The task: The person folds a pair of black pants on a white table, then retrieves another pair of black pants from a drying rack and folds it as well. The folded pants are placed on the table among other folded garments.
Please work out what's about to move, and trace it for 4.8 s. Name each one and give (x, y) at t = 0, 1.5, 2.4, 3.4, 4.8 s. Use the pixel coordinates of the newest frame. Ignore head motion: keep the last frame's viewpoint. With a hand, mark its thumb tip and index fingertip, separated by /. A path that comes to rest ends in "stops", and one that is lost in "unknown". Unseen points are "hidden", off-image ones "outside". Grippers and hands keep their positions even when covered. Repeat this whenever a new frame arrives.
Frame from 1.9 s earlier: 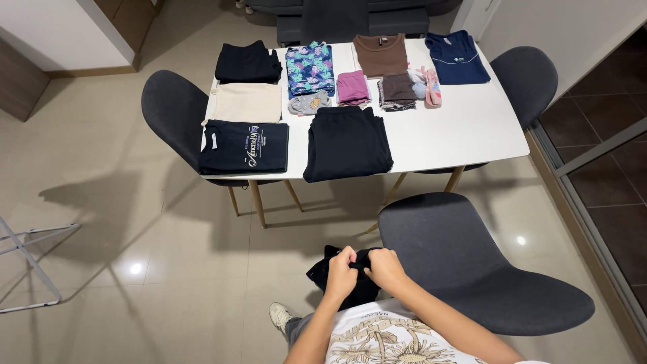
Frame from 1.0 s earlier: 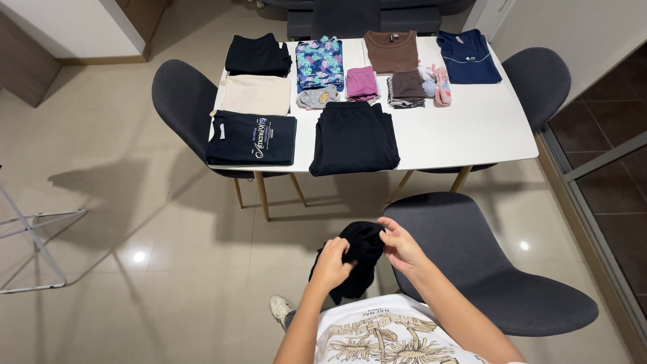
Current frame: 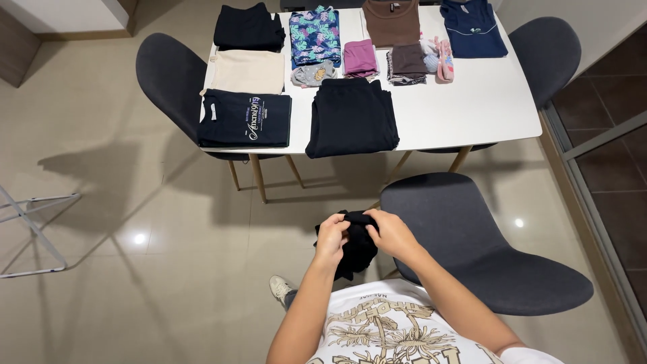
left hand: (347, 222)/(352, 219) (348, 227)/(346, 229) (346, 252)/(343, 241) (368, 226)/(365, 232) (354, 233)/(359, 232)
right hand: (368, 227)/(365, 215) (377, 226)/(374, 215) (377, 250)/(382, 247) (390, 244)/(387, 238) (376, 239)/(387, 240)

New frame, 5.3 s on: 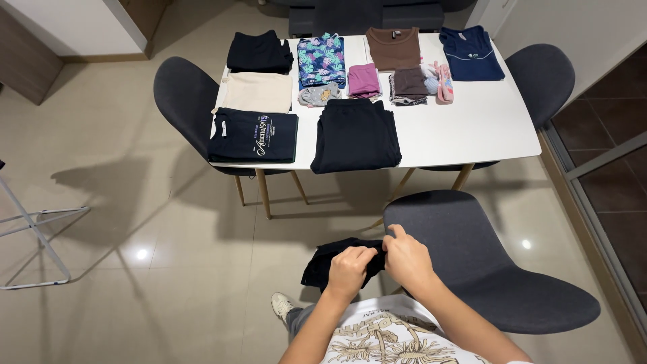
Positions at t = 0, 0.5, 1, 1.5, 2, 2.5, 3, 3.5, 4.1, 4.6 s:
black garment: (339, 265) (345, 268) (355, 265) (357, 261) (351, 261) (352, 262) (351, 262) (352, 291) (347, 288) (347, 288)
left hand: (366, 253)/(374, 253) (363, 259)/(376, 256) (350, 245)/(356, 243) (355, 235)/(350, 228) (347, 226)/(349, 224) (363, 235)/(363, 235) (351, 234)/(354, 239) (377, 273)/(368, 259) (339, 301)/(340, 303) (316, 348)/(316, 351)
right hand: (393, 254)/(388, 251) (394, 252)/(392, 255) (378, 235)/(381, 232) (361, 230)/(361, 235) (365, 238)/(367, 239) (364, 239)/(372, 238) (375, 242)/(376, 237) (384, 200)/(381, 209) (381, 270)/(384, 277) (384, 340)/(384, 343)

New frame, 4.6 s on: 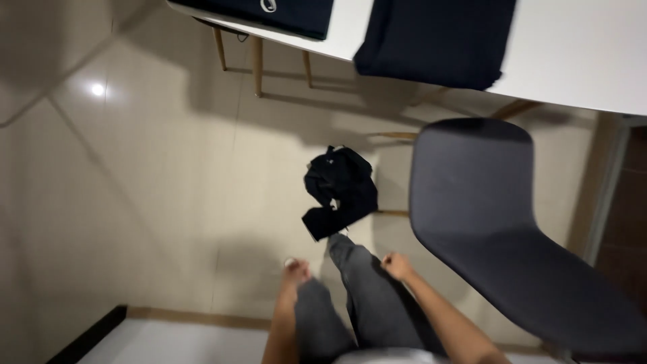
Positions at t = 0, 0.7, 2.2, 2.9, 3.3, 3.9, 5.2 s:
black garment: (341, 190) (363, 190) (394, 239) (401, 186) (453, 198) (531, 182) (474, 221)
left hand: (309, 267)/(309, 270) (315, 223)/(315, 222) (448, 228)/(443, 223) (473, 148)/(487, 157) (416, 171)/(417, 114) (367, 154)/(372, 154) (453, 162)/(482, 151)
right hand: (382, 267)/(380, 269) (332, 220)/(334, 216) (510, 230)/(490, 209) (481, 228)/(546, 137) (558, 190)/(553, 174) outside (468, 199)/(473, 179)

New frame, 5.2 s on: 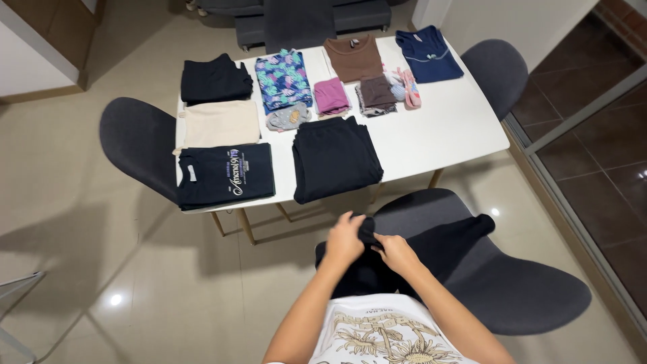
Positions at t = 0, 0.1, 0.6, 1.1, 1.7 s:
black garment: (399, 261) (382, 270) (375, 257) (379, 210) (371, 227)
left hand: (349, 230)/(363, 218) (327, 221)/(333, 220) (339, 209)/(336, 219) (363, 229)/(341, 235) (307, 212)/(307, 206)
right hand: (376, 247)/(375, 235) (384, 246)/(387, 246) (403, 233)/(399, 236) (412, 199)/(398, 199) (442, 222)/(433, 221)

